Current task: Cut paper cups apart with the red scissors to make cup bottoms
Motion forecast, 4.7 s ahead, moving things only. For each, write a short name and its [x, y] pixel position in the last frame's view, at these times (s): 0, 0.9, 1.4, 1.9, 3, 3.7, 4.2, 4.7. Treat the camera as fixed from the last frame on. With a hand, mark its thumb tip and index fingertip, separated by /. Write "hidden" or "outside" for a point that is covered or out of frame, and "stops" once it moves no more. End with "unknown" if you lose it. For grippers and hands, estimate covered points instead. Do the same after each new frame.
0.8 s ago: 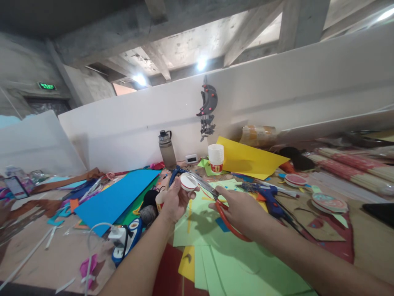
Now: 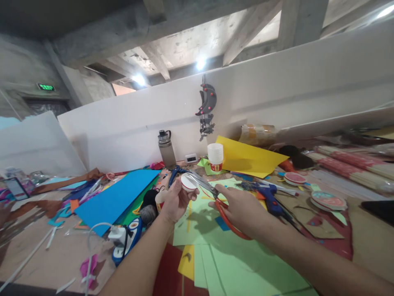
red-handled scissors: [217, 197] [217, 198] [218, 197] [217, 197] [225, 203] [235, 217] stops
white paper cup bottom: [189, 182] [188, 183] [188, 180] [189, 183] [196, 184] [211, 189] [212, 194] [210, 195]
left hand: [180, 178]/[192, 181] [179, 176]/[192, 183] [178, 175]/[189, 178] [179, 176]/[191, 182] [199, 187]/[194, 173] [209, 190]/[210, 188] [208, 190]/[207, 195] [207, 190]/[207, 187]
right hand: [211, 199]/[215, 191] [211, 201]/[215, 191] [212, 200]/[216, 193] [213, 200]/[216, 191] [227, 205]/[228, 200] [218, 181]/[224, 195] [216, 194]/[221, 200] unknown

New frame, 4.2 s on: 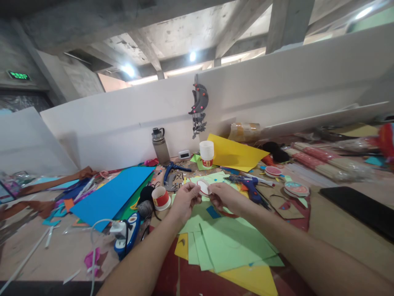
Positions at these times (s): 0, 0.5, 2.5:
white paper cup bottom: [203, 188] [201, 190] [199, 203]

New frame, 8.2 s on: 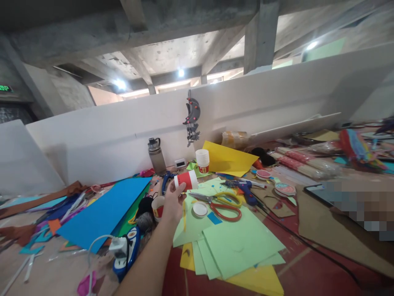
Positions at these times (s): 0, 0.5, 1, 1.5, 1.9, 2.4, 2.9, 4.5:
white paper cup bottom: [199, 210] [199, 210] [199, 210] [199, 210] [199, 210] [199, 210] [196, 199] [192, 191]
red and white paper cup: [186, 181] [185, 182] [182, 182] [182, 184] [195, 187] [207, 179] [207, 182] hidden
left hand: [185, 184]/[180, 179] [184, 184]/[180, 180] [178, 181]/[177, 180] [172, 179]/[176, 178] [187, 184]/[188, 181] [199, 193]/[195, 181] [202, 209]/[200, 191] [200, 197]/[193, 184]

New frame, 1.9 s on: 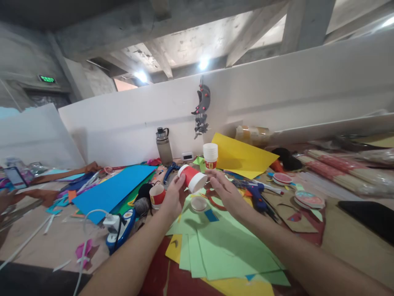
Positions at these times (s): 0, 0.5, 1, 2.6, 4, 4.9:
white paper cup bottom: [198, 204] [198, 204] [194, 192] [190, 183] [193, 185] [193, 187]
red and white paper cup: [193, 178] [208, 172] [207, 176] hidden [207, 184] [207, 181]
left hand: [184, 174]/[187, 171] [194, 185]/[193, 173] [198, 203]/[199, 185] [196, 190]/[192, 175] [200, 192]/[197, 179] [199, 187]/[199, 180]
right hand: [208, 179]/[204, 171] [208, 184]/[206, 173] [208, 184]/[213, 169] unknown

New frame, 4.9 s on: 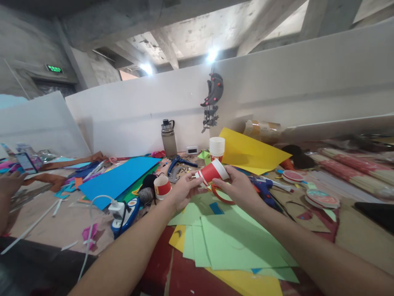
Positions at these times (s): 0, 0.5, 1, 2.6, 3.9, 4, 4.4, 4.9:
white paper cup bottom: [198, 178] [200, 186] [198, 196] stops
red and white paper cup: [212, 173] [220, 169] [217, 170] [179, 157] [184, 155] stops
left hand: [204, 178]/[205, 172] [205, 193]/[205, 180] [198, 198]/[197, 184] [174, 158]/[179, 157] [180, 160]/[179, 154] [180, 161]/[180, 154] [181, 161]/[178, 156] [182, 160]/[179, 160]
right hand: [214, 178]/[213, 172] [221, 169]/[223, 162] [221, 169]/[218, 165] unknown

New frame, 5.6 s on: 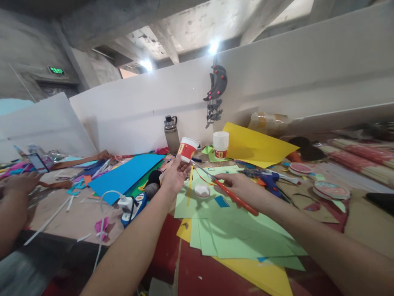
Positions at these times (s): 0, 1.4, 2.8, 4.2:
left hand: [180, 154]/[183, 156] [186, 156]/[184, 153] [188, 157]/[186, 154] [192, 160]/[182, 148]

